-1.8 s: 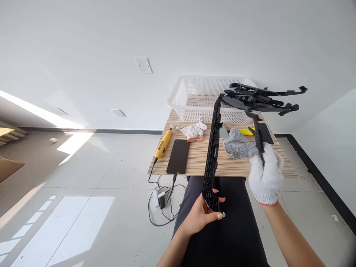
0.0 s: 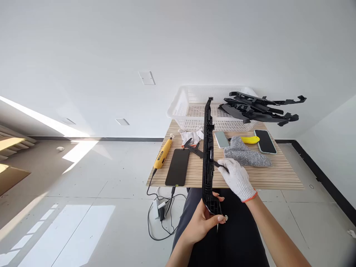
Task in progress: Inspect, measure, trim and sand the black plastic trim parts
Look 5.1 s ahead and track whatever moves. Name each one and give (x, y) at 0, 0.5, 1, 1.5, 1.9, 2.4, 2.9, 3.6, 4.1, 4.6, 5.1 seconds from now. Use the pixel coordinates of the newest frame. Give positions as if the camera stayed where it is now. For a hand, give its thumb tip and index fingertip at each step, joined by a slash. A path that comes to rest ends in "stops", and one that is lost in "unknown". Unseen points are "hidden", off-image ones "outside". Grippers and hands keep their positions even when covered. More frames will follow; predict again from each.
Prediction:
long black plastic trim part: (208, 154) (207, 148) (206, 148) (206, 149) (206, 149) (207, 142) (208, 122) (210, 123) (213, 124) stops
yellow utility knife: (249, 140) (249, 140) (249, 140) (248, 140) (255, 134) (260, 156) (255, 170) (248, 163) (248, 167) (247, 175) (245, 172)
left hand: (222, 217)/(217, 198) (222, 202)/(218, 189) (218, 203)/(210, 179) (216, 203)/(209, 179) (215, 201)/(211, 182) (217, 184)/(213, 173) (209, 155)/(219, 156) (213, 158)/(222, 157) stops
right hand: (221, 168)/(217, 165) (233, 164)/(232, 159) (243, 155)/(242, 151) (252, 143)/(250, 138) (262, 140)/(268, 133) (259, 168)/(254, 160) (254, 176)/(249, 168) (249, 168)/(249, 165) (249, 172)/(248, 167) (249, 175)/(246, 171) (249, 176)/(246, 170)

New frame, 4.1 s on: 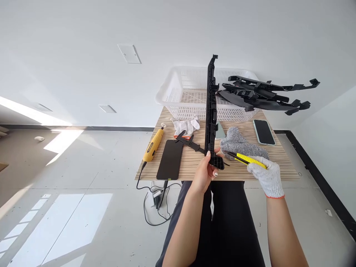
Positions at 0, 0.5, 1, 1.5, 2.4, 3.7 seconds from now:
yellow utility knife: (246, 159) (244, 167) (243, 164) (243, 163) (242, 165) (239, 163)
left hand: (210, 150)/(220, 149) (210, 151)/(220, 149) (211, 151)/(219, 150) (215, 153)/(215, 155) (217, 154)/(218, 153) (215, 153)/(218, 151)
right hand: (247, 165)/(246, 159) (247, 168)/(244, 163) (247, 168)/(243, 162) (246, 168)/(243, 162) (245, 170)/(241, 163) (241, 162)/(250, 171)

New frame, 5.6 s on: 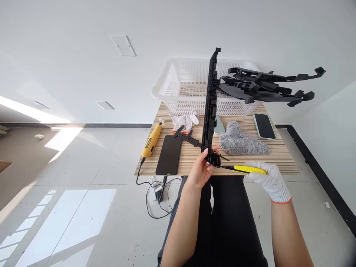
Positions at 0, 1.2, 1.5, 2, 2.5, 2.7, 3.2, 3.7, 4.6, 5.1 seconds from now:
long black plastic trim part: (211, 107) (205, 104) (204, 104) (203, 104) (203, 103) (203, 102) (202, 103) (203, 102) (200, 101) (199, 100)
yellow utility knife: (243, 169) (237, 174) (236, 174) (236, 175) (233, 175) (232, 175) (232, 175) (231, 175) (230, 172) (228, 170)
left hand: (209, 149)/(217, 148) (206, 147)/(215, 143) (205, 148)/(214, 143) (205, 149)/(214, 142) (204, 149)/(214, 142) (204, 149)/(213, 141) stops
right hand: (246, 173)/(243, 167) (239, 181)/(237, 170) (239, 180)/(237, 169) (238, 182)/(237, 170) (238, 182)/(238, 170) (237, 182)/(237, 171) (236, 181)/(238, 170) (236, 181)/(237, 170) (235, 174)/(237, 169) (233, 170)/(236, 167)

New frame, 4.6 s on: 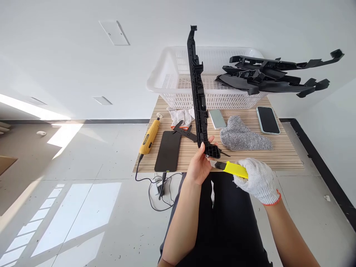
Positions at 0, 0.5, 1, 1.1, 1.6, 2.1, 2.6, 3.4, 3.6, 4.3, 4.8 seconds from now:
right hand: (237, 171)/(238, 165) (234, 166)/(237, 163) (231, 165)/(237, 163) (231, 165)/(237, 163) (231, 167)/(236, 164) (240, 171)/(243, 165) stops

